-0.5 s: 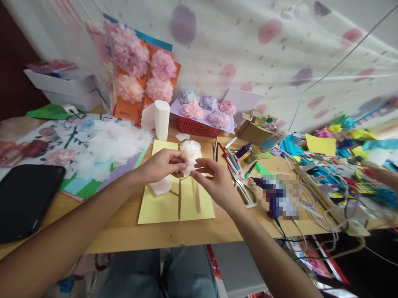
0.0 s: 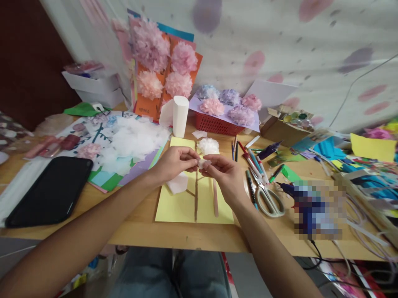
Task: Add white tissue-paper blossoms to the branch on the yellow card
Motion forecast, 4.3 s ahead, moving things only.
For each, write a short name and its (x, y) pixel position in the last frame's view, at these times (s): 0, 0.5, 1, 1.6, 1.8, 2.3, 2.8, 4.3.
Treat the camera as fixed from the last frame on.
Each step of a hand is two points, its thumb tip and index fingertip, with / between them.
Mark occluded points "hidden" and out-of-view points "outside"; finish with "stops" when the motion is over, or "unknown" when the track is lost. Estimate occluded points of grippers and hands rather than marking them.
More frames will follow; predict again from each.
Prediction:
right hand: (203, 164)/(204, 159) (208, 169)/(200, 166) (212, 162)/(210, 160) (203, 164)/(204, 167) (202, 164)/(203, 168) (203, 165)/(203, 170) (203, 166)/(202, 169) (206, 166)/(211, 163)

